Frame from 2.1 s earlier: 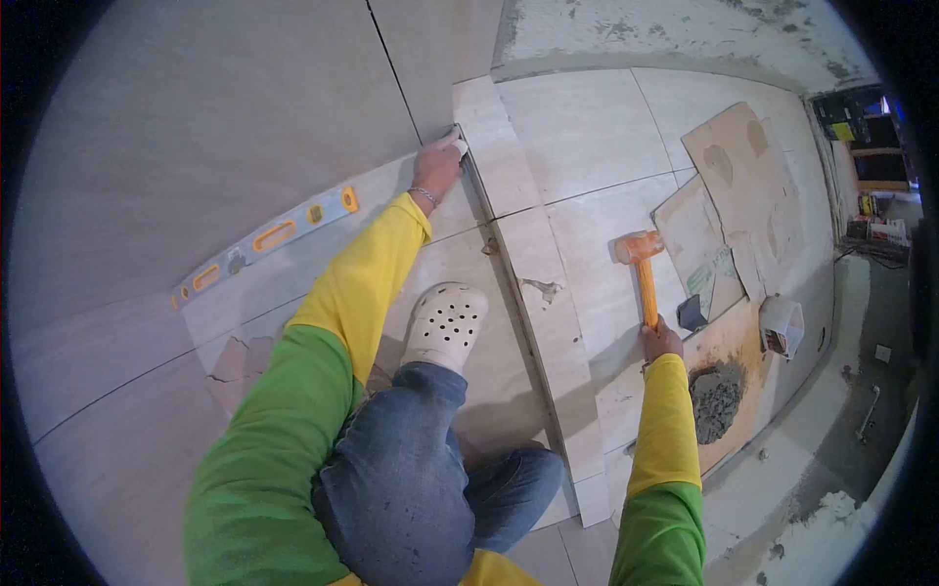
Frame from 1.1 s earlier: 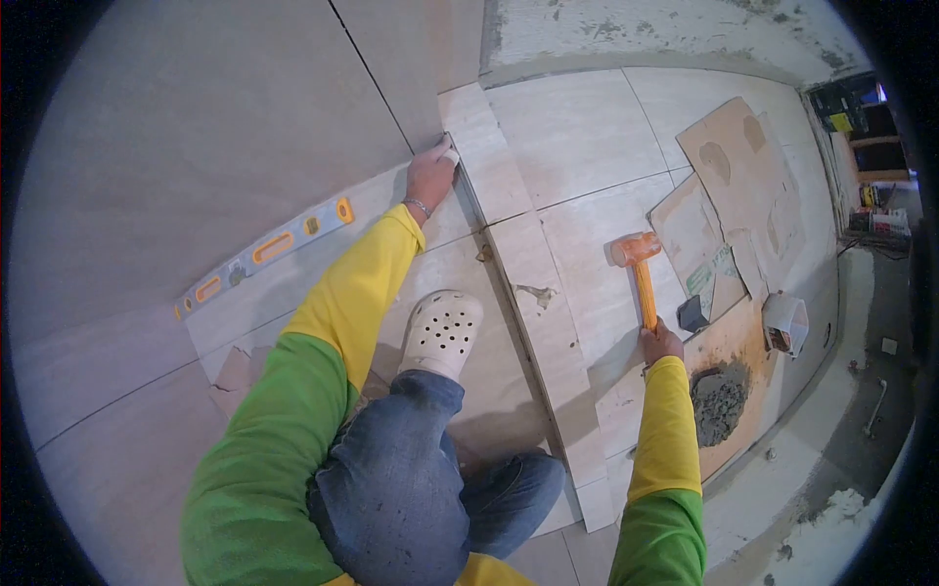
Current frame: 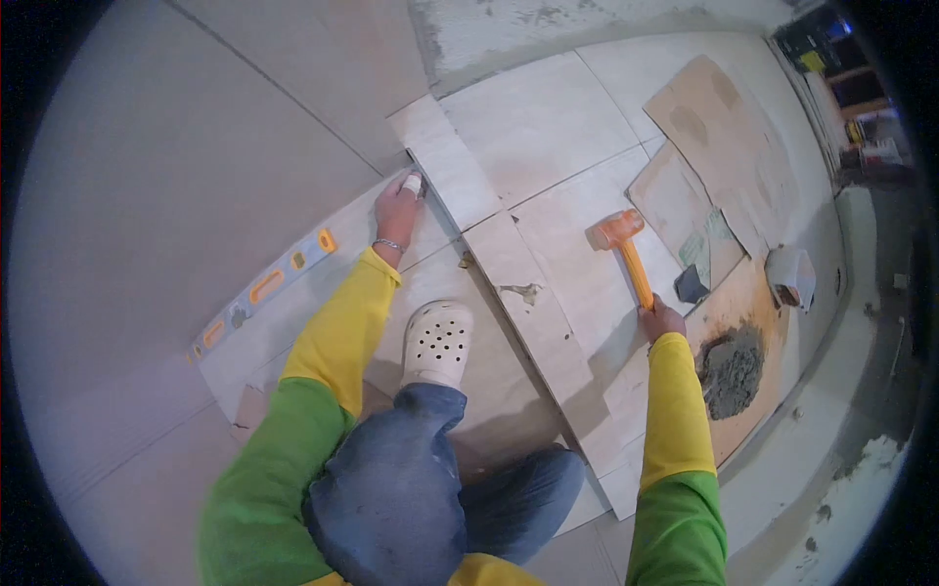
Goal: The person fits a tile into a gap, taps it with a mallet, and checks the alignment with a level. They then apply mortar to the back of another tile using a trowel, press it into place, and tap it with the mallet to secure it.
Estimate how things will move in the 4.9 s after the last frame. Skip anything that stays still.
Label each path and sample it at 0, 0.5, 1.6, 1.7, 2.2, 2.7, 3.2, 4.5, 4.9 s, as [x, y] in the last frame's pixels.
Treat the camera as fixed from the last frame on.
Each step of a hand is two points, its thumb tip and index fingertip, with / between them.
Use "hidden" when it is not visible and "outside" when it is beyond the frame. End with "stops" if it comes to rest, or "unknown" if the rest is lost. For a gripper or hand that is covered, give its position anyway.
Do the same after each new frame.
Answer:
left hand: [414, 175]/[414, 166] [418, 177]/[416, 156] [419, 177]/[417, 161] [421, 174]/[418, 159] [434, 177]/[430, 178] [424, 182]/[425, 179] [419, 175]/[422, 158] [420, 210]/[422, 190] [412, 225]/[410, 211]

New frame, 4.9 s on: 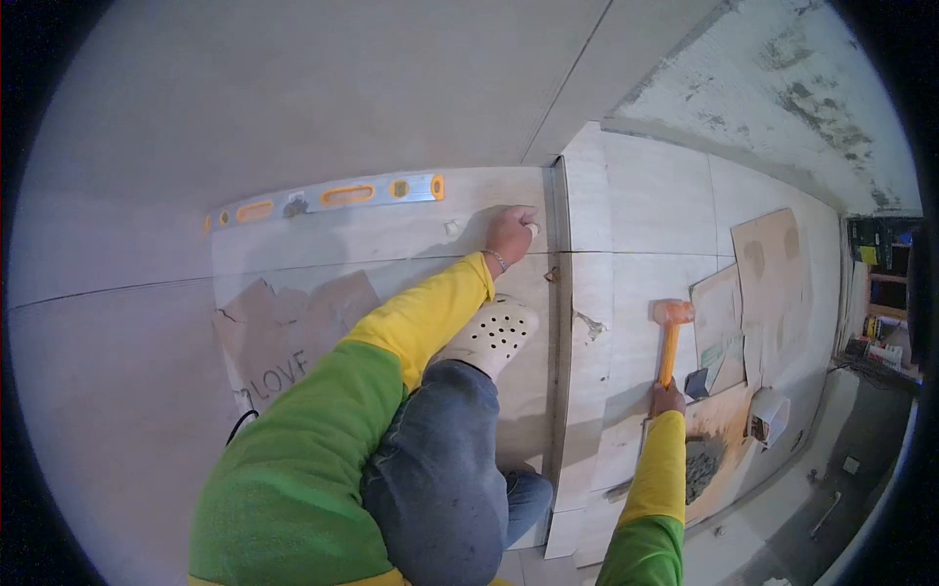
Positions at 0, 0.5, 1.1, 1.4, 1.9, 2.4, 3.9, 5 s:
narrow cut tile strip: [553, 208] [553, 208] [553, 208] [553, 208] [553, 208] [553, 208] [554, 208] [517, 203]
left hand: [532, 221]/[534, 207] [528, 215]/[524, 203] [534, 207]/[530, 192] [545, 181]/[539, 182] [541, 165]/[531, 176] [557, 175]/[548, 177] [564, 187]/[564, 190] [523, 194]/[526, 191]

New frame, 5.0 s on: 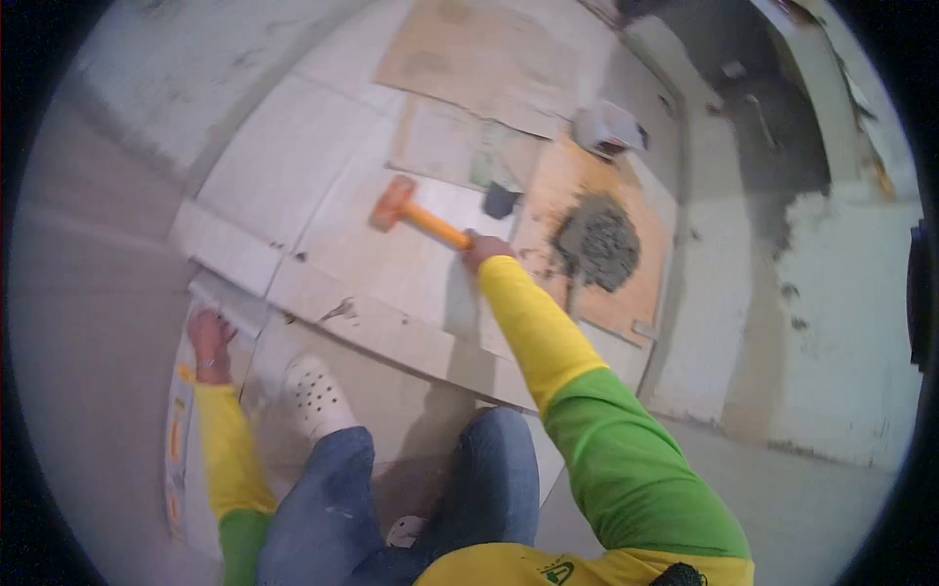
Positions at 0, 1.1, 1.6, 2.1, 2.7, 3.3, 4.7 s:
narrow cut tile strip: [229, 303] [302, 303] [313, 302] [332, 299] [356, 291] [362, 303] [418, 289]
pointed trowel with wooden handle: [575, 274] [567, 267] [608, 278] [589, 281] [613, 299] [601, 304] [471, 292]
left hand: [215, 304]/[217, 296] [275, 296]/[282, 284] [289, 298]/[295, 273] [306, 298]/[315, 290] [337, 283]/[345, 275] [341, 299]/[348, 293] [376, 271]/[392, 253]
right hand: [464, 248]/[469, 236] [551, 285]/[556, 284] [604, 309]/[617, 295] [589, 309]/[598, 294] [615, 312]/[611, 303] [604, 306]/[600, 314] [482, 379]/[493, 330]

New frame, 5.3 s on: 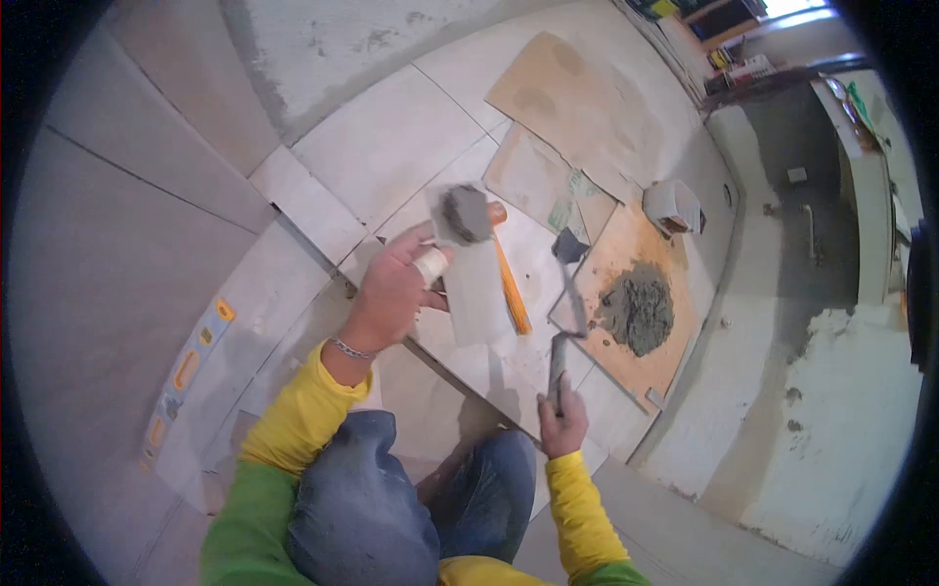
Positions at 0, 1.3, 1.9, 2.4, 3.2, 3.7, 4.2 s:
narrow cut tile strip: [469, 267] [380, 263] [379, 268] [375, 268] [379, 273] [392, 276] [408, 278]
pointed trowel with wooden handle: [565, 334] [545, 310] [616, 314] [485, 289] [638, 342] [638, 333] [632, 349]
left hand: [442, 247]/[448, 227] [346, 251]/[358, 232] [347, 250]/[359, 231] [338, 254]/[352, 236] [344, 259]/[351, 243] [362, 261]/[365, 247] [382, 261]/[391, 247]
right hand: [540, 397]/[562, 368] [542, 377]/[558, 344] [595, 357]/[614, 336] [500, 340]/[509, 310] [622, 365]/[646, 351] [628, 360]/[643, 345] [643, 367]/[633, 366]

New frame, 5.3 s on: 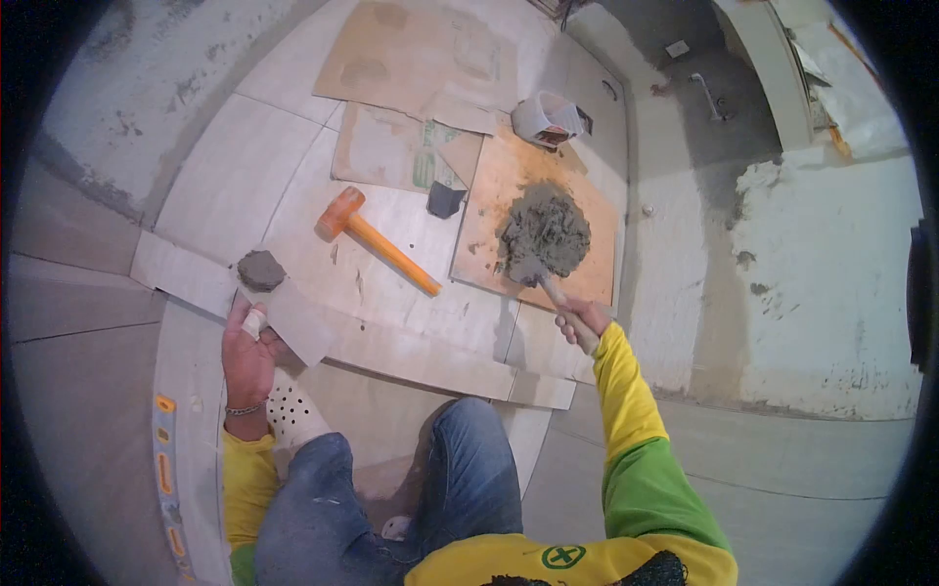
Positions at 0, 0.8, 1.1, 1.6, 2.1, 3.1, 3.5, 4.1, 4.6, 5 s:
narrow cut tile strip: [288, 309] [362, 256] [354, 264] [353, 264] [337, 279] [337, 288] [339, 292] [331, 295] [341, 276] [402, 201]
pointed trowel with wooden handle: [541, 277] [498, 287] [420, 305] [431, 306] [563, 259] [562, 281] [525, 279] [535, 276] [557, 272] [568, 266]
left hand: [257, 304]/[263, 288] [336, 245]/[339, 229] [329, 258]/[331, 235] [319, 257]/[331, 242] [297, 266]/[306, 249] [300, 277]/[307, 263] [304, 282]/[314, 265] [299, 286]/[308, 270] [312, 267]/[323, 251] [375, 185]/[386, 174]
right hand: [558, 302]/[557, 305] [516, 372]/[505, 328] [458, 389]/[458, 340] [447, 375]/[452, 337] [559, 291]/[570, 264] [563, 306]/[565, 290] [523, 325]/[532, 298] [539, 292]/[538, 292] [567, 309]/[556, 291] [572, 303]/[570, 279]

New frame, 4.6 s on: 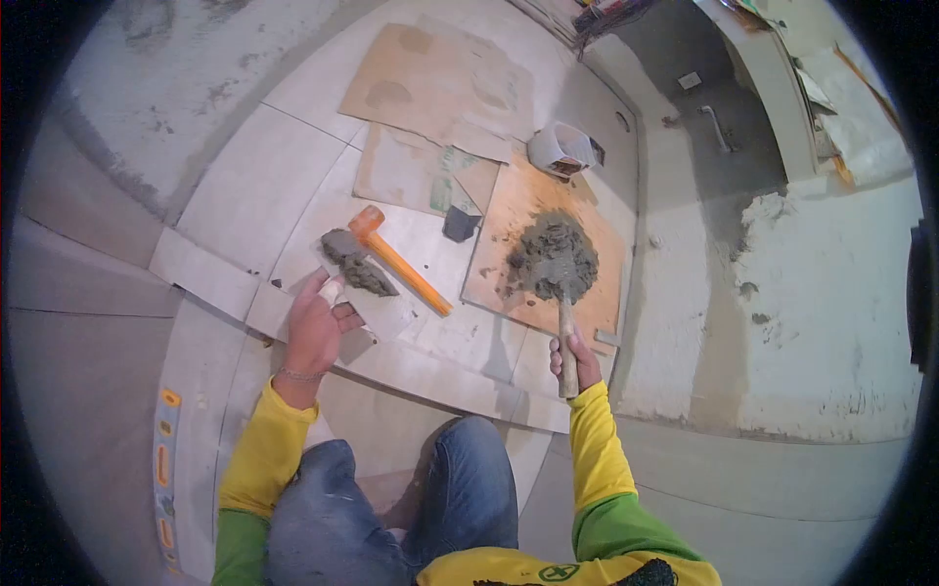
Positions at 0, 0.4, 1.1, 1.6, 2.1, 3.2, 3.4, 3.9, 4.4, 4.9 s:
narrow cut tile strip: [362, 287] [425, 221] [457, 213] [428, 199] [408, 196] [399, 202] [405, 202] [385, 211] [416, 253] [438, 300]
pointed trowel with wooden handle: [565, 297] [575, 292] [515, 293] [505, 299] [503, 304] [511, 308] [481, 308] [512, 320] [534, 323] [537, 298]
left hand: [336, 276]/[347, 262] [401, 204]/[411, 195] [426, 192]/[436, 186] [403, 185]/[414, 173] [394, 192]/[394, 175] [385, 202]/[384, 179] [388, 207]/[385, 180] [363, 199]/[368, 181] [384, 225]/[404, 212] [413, 271]/[428, 264]
right hand: [573, 333]/[563, 315] [578, 327]/[577, 304] [504, 368]/[516, 331] [501, 366]/[519, 335] [544, 379]/[543, 335] [559, 391]/[555, 351] [532, 387]/[531, 348] [565, 399]/[563, 357] [592, 394]/[583, 354] [588, 372]/[580, 335]

